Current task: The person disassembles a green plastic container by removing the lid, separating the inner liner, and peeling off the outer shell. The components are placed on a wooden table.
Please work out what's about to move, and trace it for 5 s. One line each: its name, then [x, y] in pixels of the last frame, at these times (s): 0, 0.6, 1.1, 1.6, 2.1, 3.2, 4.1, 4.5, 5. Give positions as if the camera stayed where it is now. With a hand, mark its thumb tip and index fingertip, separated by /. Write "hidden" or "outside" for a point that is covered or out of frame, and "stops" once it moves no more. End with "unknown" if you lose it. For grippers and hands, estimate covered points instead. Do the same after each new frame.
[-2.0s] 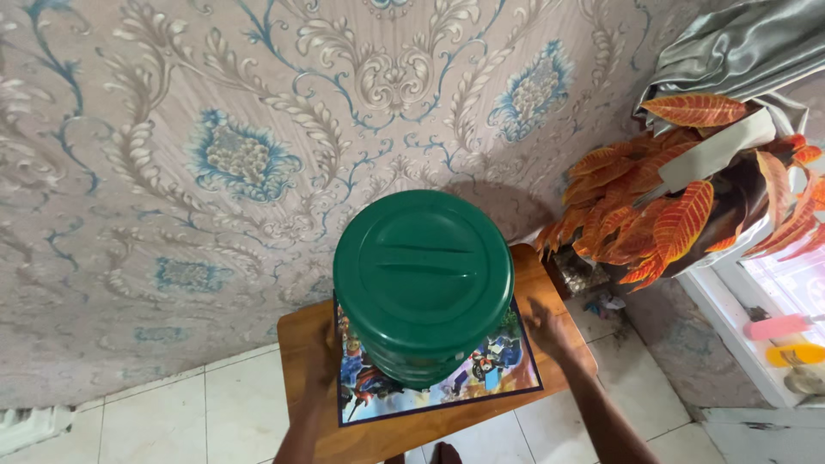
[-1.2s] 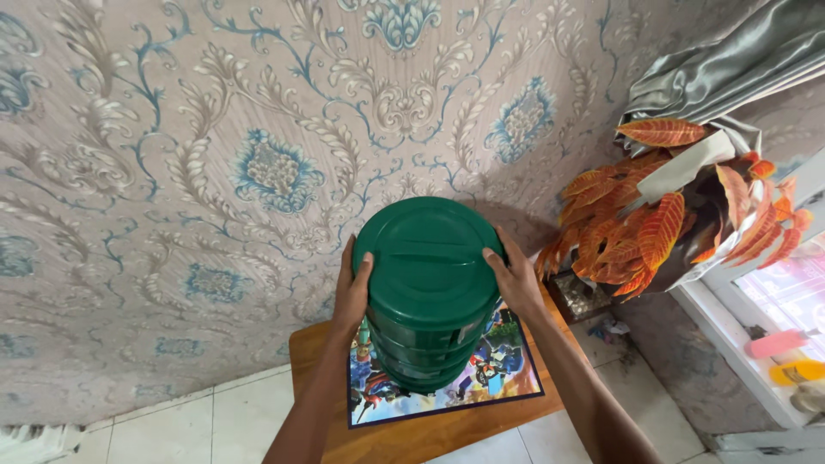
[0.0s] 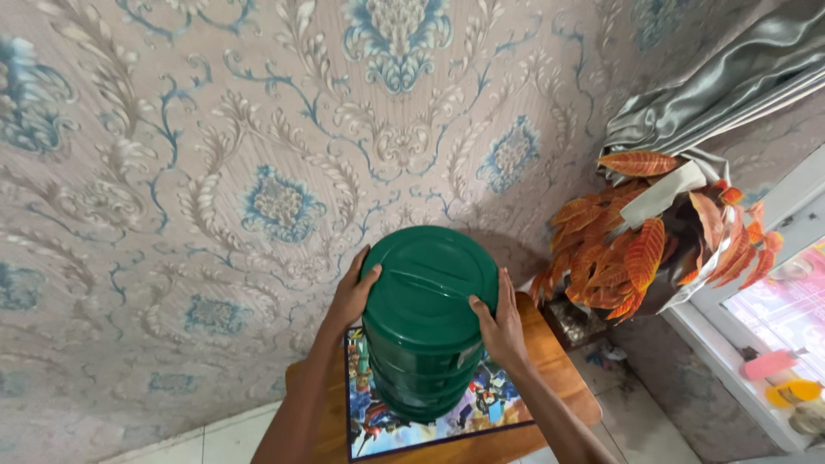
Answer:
round green lid: [429, 284] [427, 280] [430, 252] [459, 240] [405, 231] [305, 428] [337, 430] [333, 435] [358, 413]
flat colorful cartoon-printed box: [442, 391] [442, 391] [442, 391] [442, 391] [442, 391] [442, 391] [442, 391] [442, 391] [432, 417]
left hand: [378, 265]/[368, 244] [386, 281]/[359, 257] [385, 255]/[349, 216] [361, 235]/[368, 215] [341, 253]/[328, 225] [279, 454]/[268, 454] [320, 461]/[309, 461] [317, 462]/outside [353, 394]/[352, 396]
right hand: [473, 298]/[505, 268] [486, 267]/[489, 241] [492, 251]/[503, 210] [528, 270]/[534, 269] [537, 281]/[546, 241] [524, 394]/[517, 384] [543, 428]/[542, 423] [543, 441]/[543, 447] [531, 403]/[536, 390]

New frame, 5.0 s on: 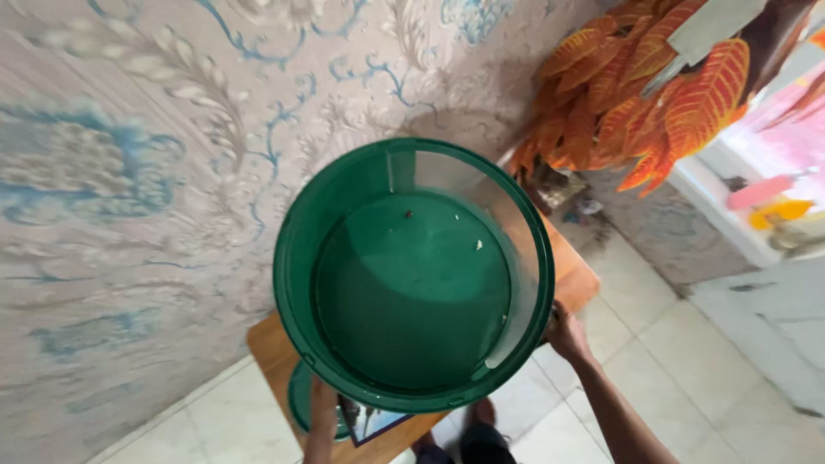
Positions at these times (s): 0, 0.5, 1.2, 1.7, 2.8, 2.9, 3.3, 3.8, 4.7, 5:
tall green tiered container: [412, 277] [424, 273] [551, 227] [587, 227] [675, 288] [676, 291] [722, 292] [739, 317] outside outside
green plastic ring: [414, 275] [434, 270] [583, 211] [637, 206] [736, 225] [734, 228] [799, 236] [813, 259] hidden hidden
curved clear plastic panel: [511, 226] [526, 205] [655, 174] [707, 185] [776, 176] [773, 176] [818, 185] outside outside outside
flat colorful cartoon-printed box: [432, 354] [438, 329] [492, 307] [513, 287] [549, 313] stops
left hand: [330, 362]/[330, 354] [345, 353]/[339, 347] [395, 292]/[388, 273] [419, 269]/[409, 255] [488, 187]/[479, 137] [487, 185]/[476, 140] [498, 182]/[492, 136] [498, 189]/[492, 139] [622, 319]/[520, 258] [616, 288]/[509, 251]
right hand: [545, 312]/[548, 295] [547, 305]/[552, 292] [595, 305]/[606, 294] [613, 321]/[633, 308] [739, 150]/[666, 133] [742, 159]/[667, 139] [738, 212]/[688, 179] [746, 197]/[758, 151] [648, 332]/[630, 288] [651, 315]/[625, 283]

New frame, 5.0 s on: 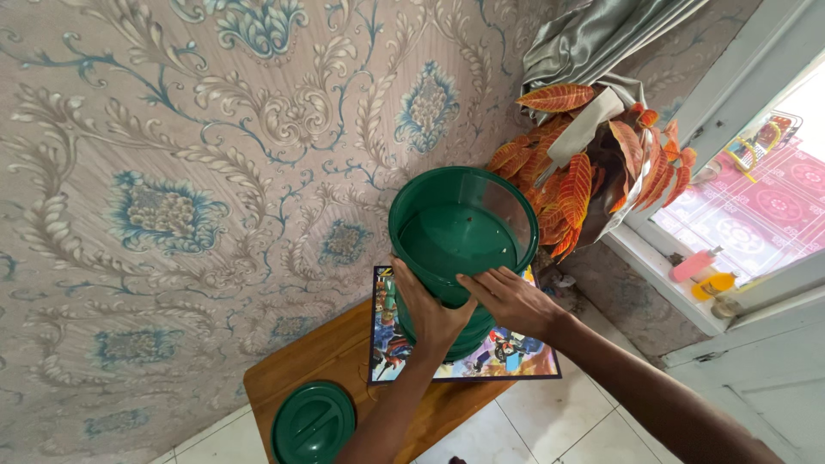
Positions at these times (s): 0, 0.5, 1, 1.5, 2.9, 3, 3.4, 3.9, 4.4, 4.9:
tall green tiered container: [458, 262] [457, 263] [456, 269] [461, 267] [465, 266] [465, 266] [464, 267] [467, 270] [471, 265] [466, 277]
green plastic ring: [464, 231] [463, 231] [466, 229] [465, 239] [477, 239] [476, 240] [473, 246] [475, 249] stops
left hand: [476, 289]/[400, 260] [470, 290]/[395, 260] [471, 292]/[394, 260] [464, 301]/[391, 262] [467, 315]/[391, 262] [467, 315]/[391, 262] [465, 320]/[391, 266] [463, 324]/[393, 265] [464, 325]/[398, 261] [397, 244]/[405, 227]
right hand: [490, 301]/[461, 274] [485, 301]/[456, 277] [487, 300]/[449, 280] [449, 275]/[449, 260] [390, 234]/[400, 217] [388, 233]/[394, 216] [387, 239]/[399, 230] [388, 239]/[401, 233] [392, 228]/[408, 228] [384, 226]/[397, 229]

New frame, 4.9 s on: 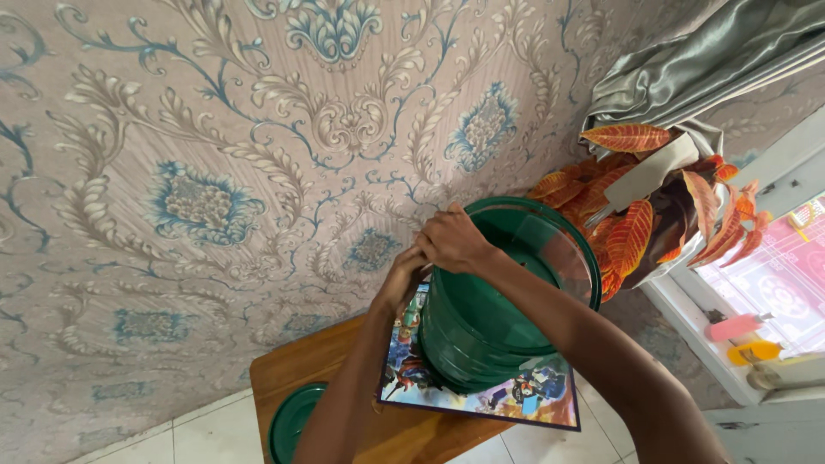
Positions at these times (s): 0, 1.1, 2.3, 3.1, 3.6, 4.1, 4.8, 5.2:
tall green tiered container: [496, 303] [498, 299] [489, 295] [503, 298] [492, 311] stops
curved clear plastic panel: [567, 258] [572, 265] [559, 257] [571, 260] [561, 276] [556, 281] [553, 280] [563, 290]
left hand: [429, 257]/[439, 241] [438, 257]/[441, 242] [434, 262]/[442, 255] [450, 315]/[414, 272] [489, 334]/[430, 302] [476, 347]/[428, 302] [463, 324]/[432, 297] [481, 327]/[436, 297]
right hand: [420, 238]/[432, 242] [409, 240]/[428, 240] [403, 241]/[420, 236] [531, 355]/[506, 329] [506, 362]/[483, 327] [505, 354]/[471, 326] [491, 343]/[480, 320] [442, 318]/[459, 293]

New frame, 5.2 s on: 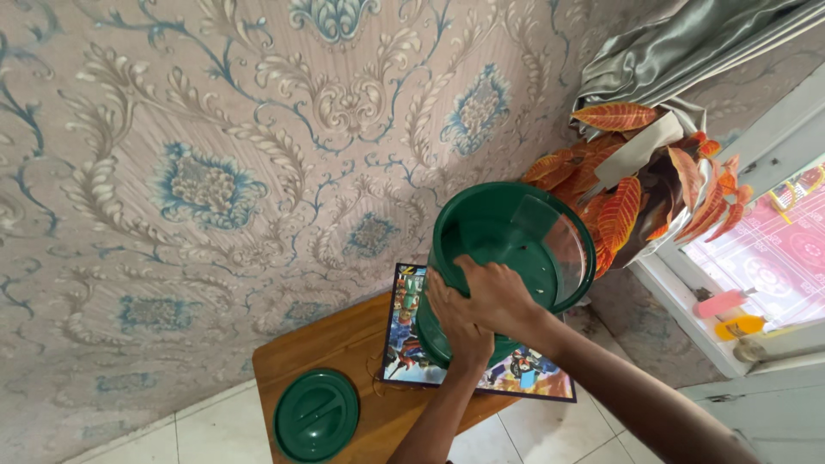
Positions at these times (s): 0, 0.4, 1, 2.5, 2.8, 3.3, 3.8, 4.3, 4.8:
tall green tiered container: [496, 275] [500, 275] [503, 280] [503, 284] [498, 292] [498, 291] [505, 282] stops
green plastic ring: [513, 250] [520, 247] [530, 240] [538, 226] [536, 228] [513, 218] [455, 238] [393, 211] [315, 280]
curved clear plastic panel: [566, 247] [571, 249] [575, 240] [576, 247] [578, 261] [562, 308] [575, 258] stops
left hand: [484, 298]/[439, 272] [479, 310]/[442, 273] [463, 270]/[443, 232] [474, 271]/[446, 236] [462, 273]/[443, 238] [463, 274]/[442, 242] [356, 245]/[376, 227] [312, 271]/[318, 242] [238, 325]/[249, 299]
right hand: [446, 289]/[462, 266] [443, 263]/[452, 253] [459, 265]/[461, 240] [458, 274]/[466, 274] [456, 213]/[470, 223] [479, 183]/[490, 194] [425, 299]/[428, 281] [425, 300]/[430, 269] [415, 290]/[425, 257]

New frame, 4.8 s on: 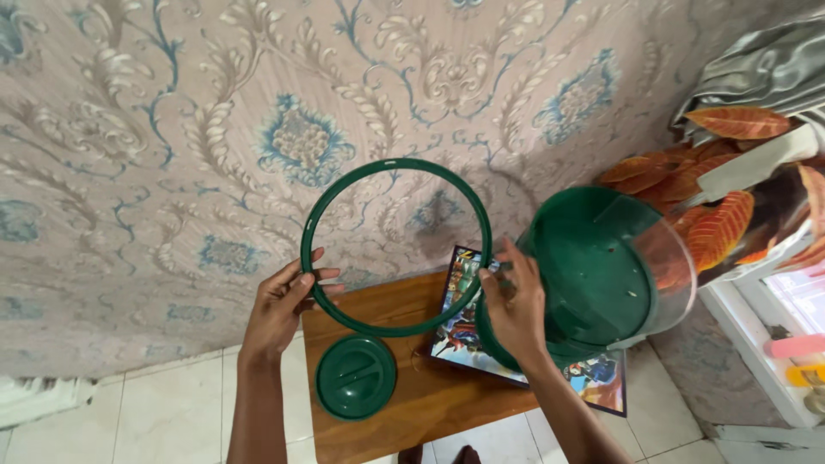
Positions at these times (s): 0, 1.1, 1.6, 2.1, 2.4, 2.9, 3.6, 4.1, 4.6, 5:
green plastic ring: [396, 246] [371, 319] [395, 316] [407, 314] stops
curved clear plastic panel: [668, 264] [668, 264] [668, 264] [668, 264] [668, 264] [668, 264] [702, 281] [635, 298] [415, 349] [351, 312]
left hand: [309, 274]/[320, 252] [346, 346]/[340, 343] [380, 344]/[377, 343] [392, 346]/[382, 340] [393, 349]/[399, 347] [428, 274]/[418, 261] [550, 237]/[543, 210] [580, 279]/[558, 232] [373, 308]/[373, 306] [293, 320]/[299, 306]
right hand: [486, 274]/[501, 242] [428, 399]/[431, 389] [429, 427]/[428, 423] [444, 441]/[444, 441] [445, 435]/[443, 435] [518, 391]/[520, 379] [712, 296]/[710, 286] [665, 307]/[653, 279] [438, 341]/[424, 331] [394, 338]/[388, 328]

